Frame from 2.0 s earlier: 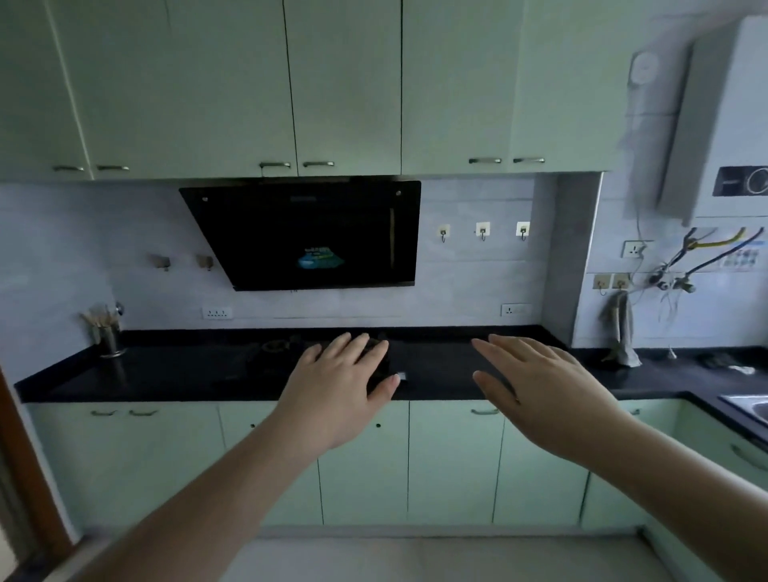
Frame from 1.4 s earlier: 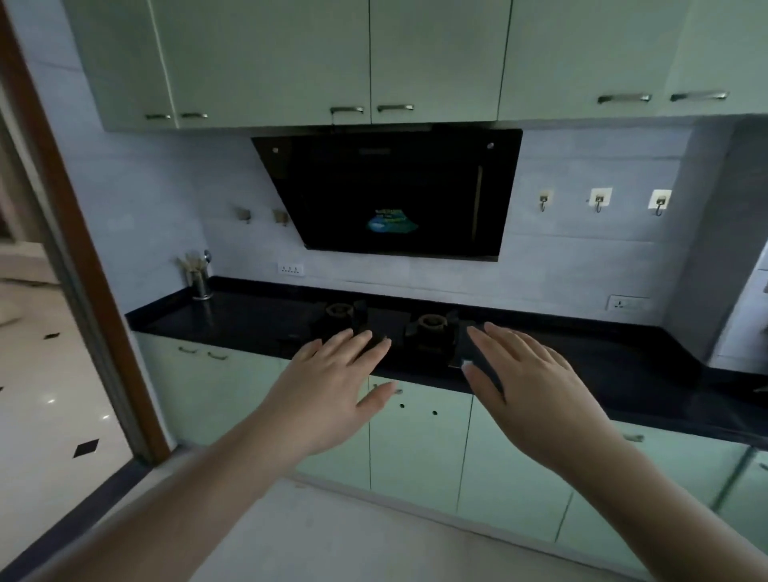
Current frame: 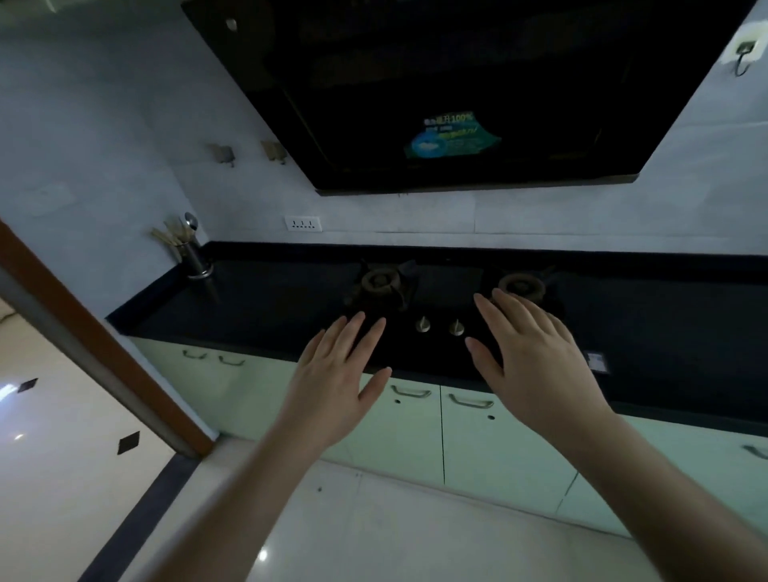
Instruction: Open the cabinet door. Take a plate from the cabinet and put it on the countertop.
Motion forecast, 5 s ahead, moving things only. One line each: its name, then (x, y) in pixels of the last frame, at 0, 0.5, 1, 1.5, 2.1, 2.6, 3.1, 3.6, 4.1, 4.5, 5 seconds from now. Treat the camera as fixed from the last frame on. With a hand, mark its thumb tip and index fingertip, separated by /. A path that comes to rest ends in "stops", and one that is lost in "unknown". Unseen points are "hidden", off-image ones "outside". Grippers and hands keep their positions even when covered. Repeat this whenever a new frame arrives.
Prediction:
pale green cabinet door: (394, 434) (394, 434) (394, 434) (394, 434) (369, 431) (379, 432) (365, 441) (341, 440) (337, 443) (321, 458) (299, 452)
pale green cabinet door: (504, 456) (504, 456) (504, 456) (504, 456) (522, 451) (521, 449) (539, 484) (568, 506) (623, 520) (586, 516) (586, 516)
left hand: (387, 367)/(378, 317) (381, 367)/(383, 333) (399, 426)/(407, 397) (415, 427)/(419, 401) (421, 416)/(420, 390) (412, 429)/(413, 409) (388, 452)/(383, 458) (355, 473)/(333, 452) (350, 493)/(345, 483) (294, 506)/(291, 491) (237, 499)/(241, 480)
right hand: (471, 341)/(483, 298) (405, 343)/(421, 312) (424, 412)/(438, 382) (451, 429)/(461, 402) (450, 417)/(464, 402) (443, 426)/(465, 420) (459, 480)/(484, 493) (533, 562)/(533, 544) (573, 581)/(579, 564) (477, 522)/(487, 500) (388, 508)/(399, 480)

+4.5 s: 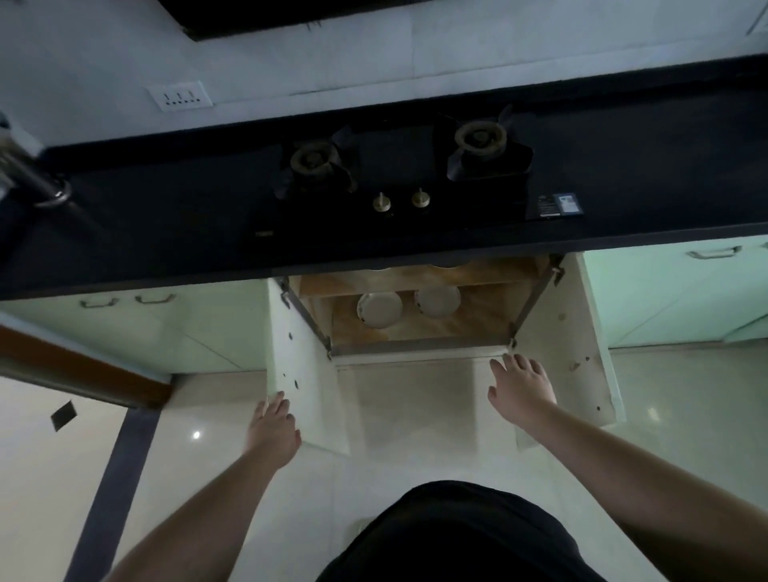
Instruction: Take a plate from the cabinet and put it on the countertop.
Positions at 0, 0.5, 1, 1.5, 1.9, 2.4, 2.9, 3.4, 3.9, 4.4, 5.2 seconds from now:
pale green cabinet door: (302, 370) (274, 372) stops
left hand: (299, 425)/(288, 411) (230, 439)/(227, 419) (310, 403)/(306, 381) (394, 378)/(390, 353) (387, 378)/(384, 355) (386, 370)/(377, 342) (354, 372)/(350, 341) (375, 348)/(371, 322) (415, 319)/(405, 299) (415, 303)/(408, 283) (429, 265)/(423, 258)
right hand: (490, 383)/(493, 360) (402, 397)/(404, 368) (458, 409)/(462, 381) (558, 414)/(575, 396) (573, 408)/(586, 387) (486, 361)/(495, 335) (434, 370)/(446, 335) (442, 351)/(454, 318) (439, 320)/(446, 296) (433, 303)/(435, 283) (450, 279)/(458, 259)

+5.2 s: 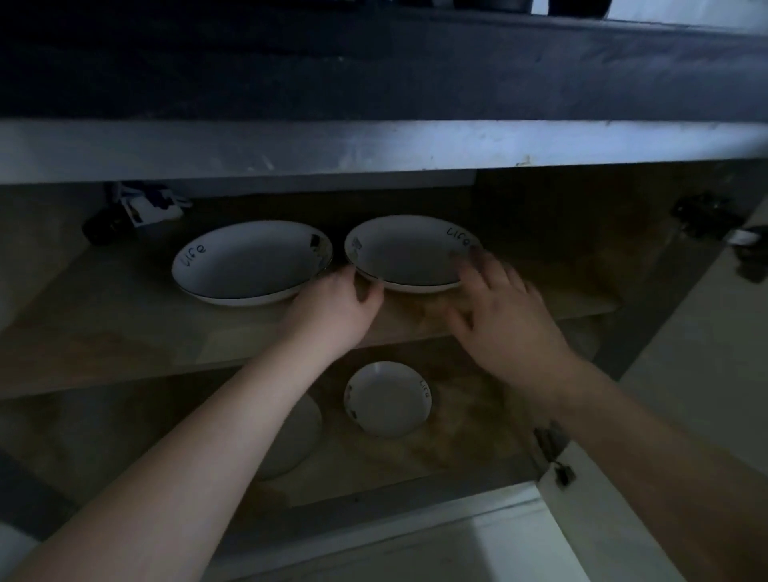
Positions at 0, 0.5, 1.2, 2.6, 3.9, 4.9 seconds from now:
white plate with cartoon rim: (412, 252) (415, 252) (428, 273) (444, 357) hidden hidden
left hand: (383, 275)/(365, 271) (346, 234)/(367, 256) (337, 234)/(365, 263) (328, 360)/(332, 327) unknown
right hand: (443, 303)/(454, 257) (500, 230)/(487, 246) (525, 246)/(501, 250) (553, 336)/(528, 320) unknown

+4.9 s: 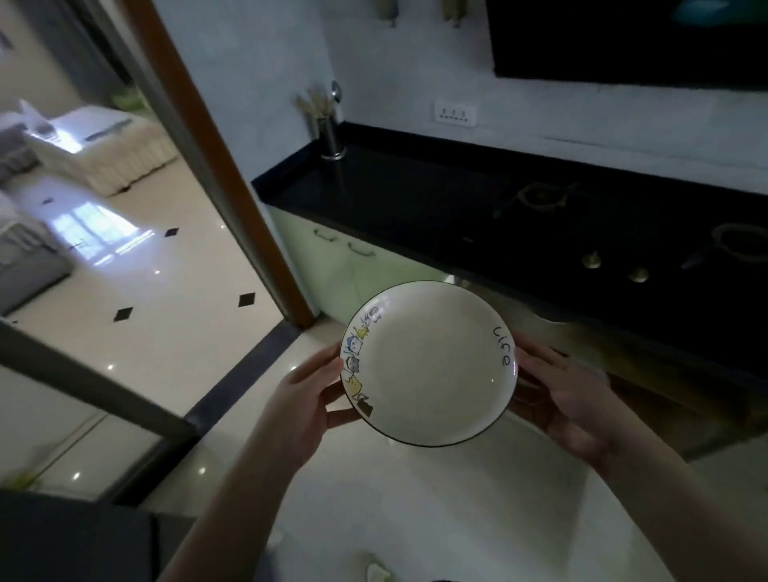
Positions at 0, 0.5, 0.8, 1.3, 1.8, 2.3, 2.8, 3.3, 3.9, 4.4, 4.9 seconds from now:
white plate with cartoon rim: (428, 364) (292, 318) (291, 283) (257, 242) (218, 211) (270, 191) (300, 177) (313, 176) (321, 176) (324, 172) (327, 176)
left hand: (342, 365)/(358, 349) (215, 325)/(229, 315) (225, 289)/(237, 283) (199, 245)/(210, 244) (175, 205)/(187, 203) (236, 180)/(245, 179) (272, 169)/(278, 170) (291, 170)/(295, 171) (300, 168)/(305, 166) (306, 164)/(308, 157) (307, 167)/(312, 165)
right hand: (512, 354)/(500, 338) (356, 300)/(343, 287) (347, 262)/(335, 251) (304, 225)/(295, 217) (263, 205)/(257, 196) (304, 191)/(306, 185) (326, 176)/(327, 169) (333, 173)/(338, 172) (339, 176)/(347, 179) (343, 176)/(351, 178) (344, 177)/(353, 179)

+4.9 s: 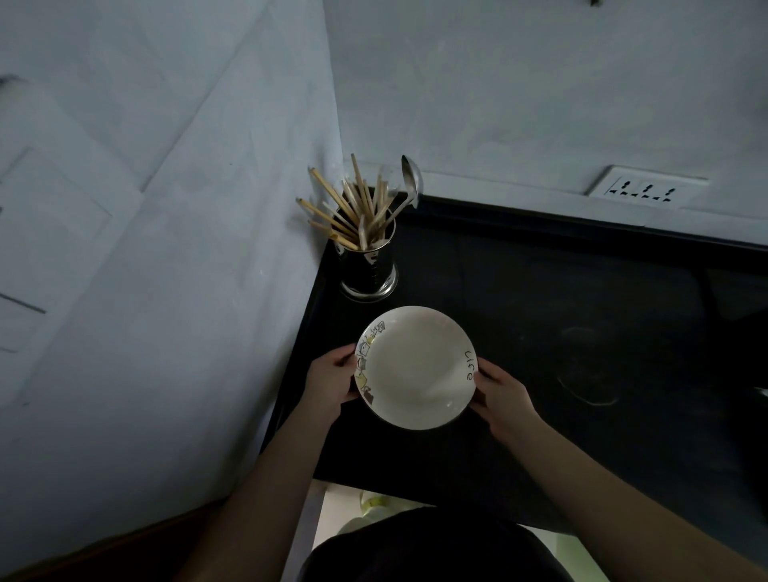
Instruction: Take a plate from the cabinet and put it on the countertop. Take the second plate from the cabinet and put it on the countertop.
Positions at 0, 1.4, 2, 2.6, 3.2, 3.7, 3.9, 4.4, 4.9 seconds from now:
left hand: (356, 355)/(362, 342) (477, 473)/(467, 408) outside/(700, 571) outside outside outside outside outside outside
right hand: (469, 375)/(473, 360) (571, 533)/(574, 475) outside outside unknown

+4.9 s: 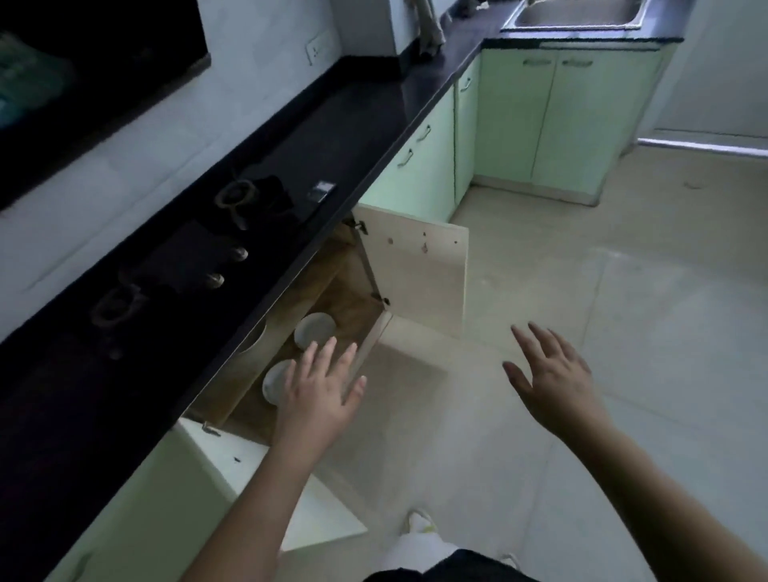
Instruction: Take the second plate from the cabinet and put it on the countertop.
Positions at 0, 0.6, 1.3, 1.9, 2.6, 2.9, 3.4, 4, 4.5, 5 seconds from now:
left hand: (361, 374)/(349, 340) (268, 337)/(250, 319) (281, 318)/(254, 320) (276, 362)/(250, 363) (286, 341)/(270, 350) (286, 344)/(270, 348) (277, 342)/(259, 341) (214, 347)/(214, 350) (214, 351)/(221, 347) (231, 359)/(224, 355)
right hand: (507, 360)/(517, 323) (364, 290)/(361, 262) (310, 279)/(294, 266) (306, 313)/(291, 301) (308, 320)/(297, 312) (301, 330)/(289, 320) (287, 332)/(277, 323) (261, 294)/(264, 302) (265, 300)/(262, 299) (264, 308)/(262, 309)

